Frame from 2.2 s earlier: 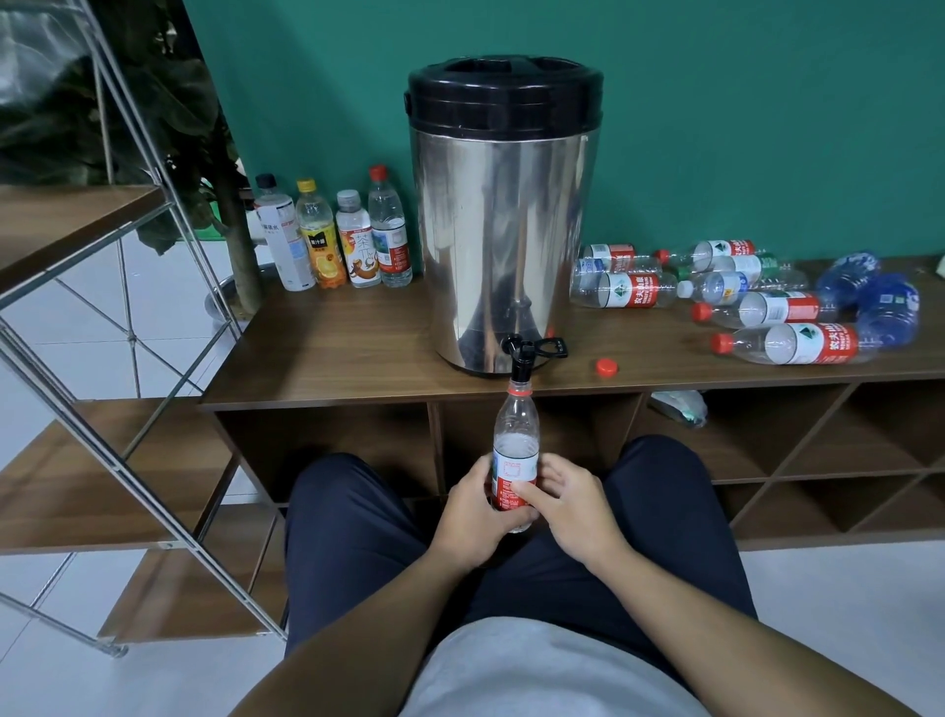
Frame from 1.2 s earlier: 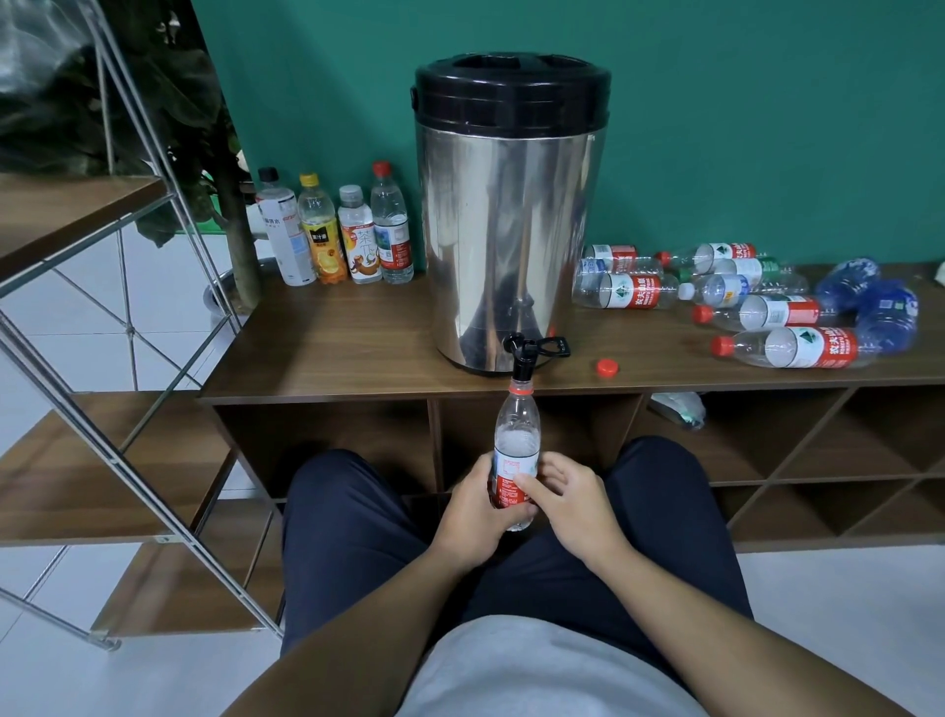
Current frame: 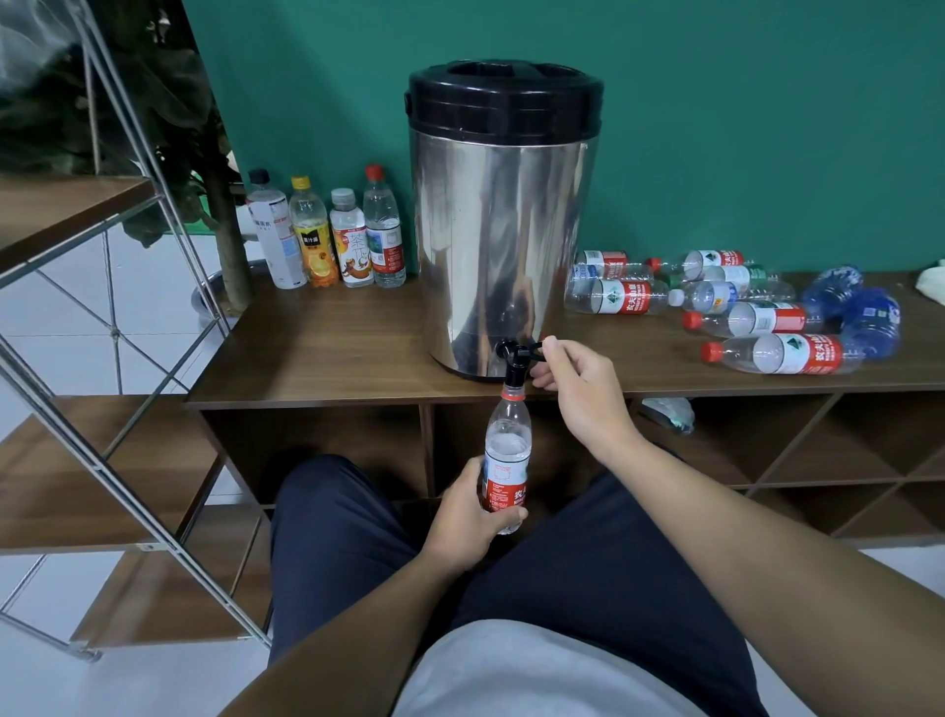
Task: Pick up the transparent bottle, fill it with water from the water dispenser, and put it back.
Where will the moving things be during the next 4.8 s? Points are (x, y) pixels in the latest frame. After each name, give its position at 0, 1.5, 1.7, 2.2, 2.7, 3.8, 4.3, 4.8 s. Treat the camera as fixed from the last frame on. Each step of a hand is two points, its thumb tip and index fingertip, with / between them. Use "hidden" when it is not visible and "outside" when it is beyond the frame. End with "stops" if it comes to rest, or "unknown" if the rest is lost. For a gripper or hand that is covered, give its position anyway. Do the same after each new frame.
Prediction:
clear bottle with red and white label: (506, 458) (505, 457) (506, 457) (504, 457) (504, 456) (503, 462) (512, 464) (519, 436)
red bottle cap: hidden hidden hidden hidden hidden (600, 369) (542, 388) (544, 372)
black dispenser tap lever: (540, 353) (539, 341) (540, 342) (542, 342) (542, 339) (523, 335) stops
left hand: (526, 514)/(500, 463) (524, 510)/(495, 458) (524, 509)/(496, 458) (522, 509)/(496, 460) (522, 507)/(497, 459) (518, 515)/(499, 472) (524, 516)/(508, 469) (527, 495)/(514, 435)
right hand: (550, 340)/(535, 365) (527, 336)/(526, 354) (528, 336)/(525, 356) (529, 332)/(538, 366) (529, 331)/(535, 362) (592, 373)/(600, 354) (543, 396)/(535, 385) (545, 381)/(532, 372)

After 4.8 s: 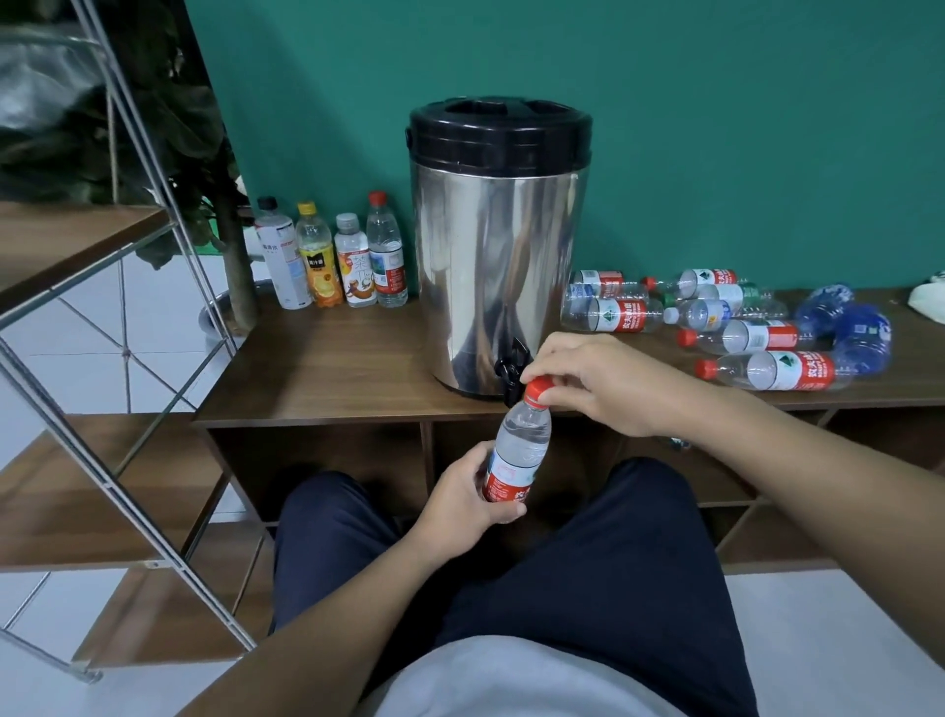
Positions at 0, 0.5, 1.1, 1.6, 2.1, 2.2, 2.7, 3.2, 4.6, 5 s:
clear bottle with red and white label: (517, 452) (458, 399) (356, 339) (324, 323) stops
clear bottle with red and white label: (610, 315) (610, 315) (610, 315) (610, 315) (610, 315) (610, 315) (610, 315) (619, 307) (617, 387) (554, 429)
red bottle cap: (539, 390) (468, 317) (345, 257) (306, 251) stops
red bottle cap: hidden hidden hidden hidden hidden hidden hidden (564, 297) (635, 299) (572, 348)
left hand: (525, 511)/(512, 452) (474, 463)/(454, 399) (386, 389)/(352, 340) (351, 359)/(318, 326) (312, 352)/(285, 327) (309, 341)/(303, 335) (530, 295)/(550, 295) (624, 301)/(625, 292) (637, 378)/(617, 338) (582, 460)/(557, 434)
right hand: (540, 399)/(528, 390) (442, 330)/(447, 302) (323, 265)/(351, 265) (294, 252)/(303, 251) (312, 271)/(313, 246) (325, 283)/(334, 282) (561, 293)/(552, 290) (626, 308)/(623, 290) (610, 319)/(613, 318) (548, 345)/(582, 380)

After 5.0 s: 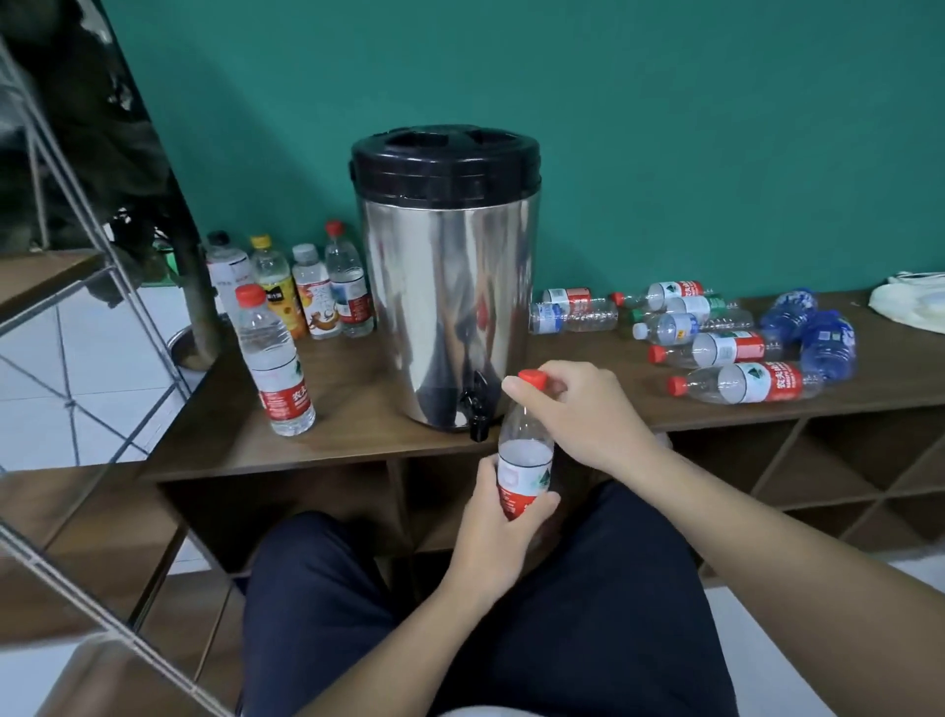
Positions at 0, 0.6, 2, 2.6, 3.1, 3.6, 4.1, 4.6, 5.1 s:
clear bottle with red and white label: (524, 461) (522, 490) (479, 511) stops
red bottle cap: (532, 381) hidden hidden hidden hidden (544, 420) stops
black dispenser tap lever: (480, 389) (480, 389) (480, 389) (485, 390) (502, 400) (509, 397) stops
left hand: (553, 495)/(526, 468) (536, 528)/(519, 489) (490, 548)/(466, 518) (486, 564)/(462, 505) (485, 564)/(464, 518) (489, 564)/(467, 519) (490, 563)/(471, 519) (486, 559)/(471, 516) (488, 553)/(470, 512)
right hand: (507, 380)/(546, 413) (523, 407)/(565, 425) (521, 391)/(520, 408) (486, 364)/(479, 396) (512, 395)/(493, 402) (513, 425)/(488, 449) (473, 540)/(473, 511) (478, 548)/(478, 511) (481, 547)/(480, 511)

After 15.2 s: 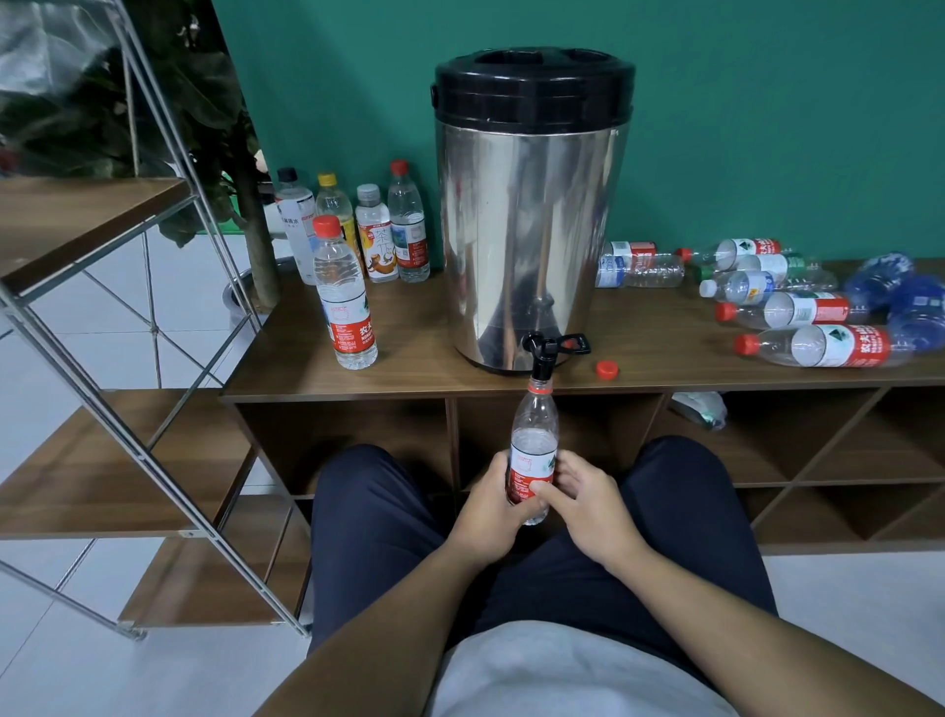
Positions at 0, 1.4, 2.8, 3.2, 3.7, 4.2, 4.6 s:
right hand: (536, 487)/(538, 453) (535, 489)/(539, 454) (561, 335)/(547, 346) stops

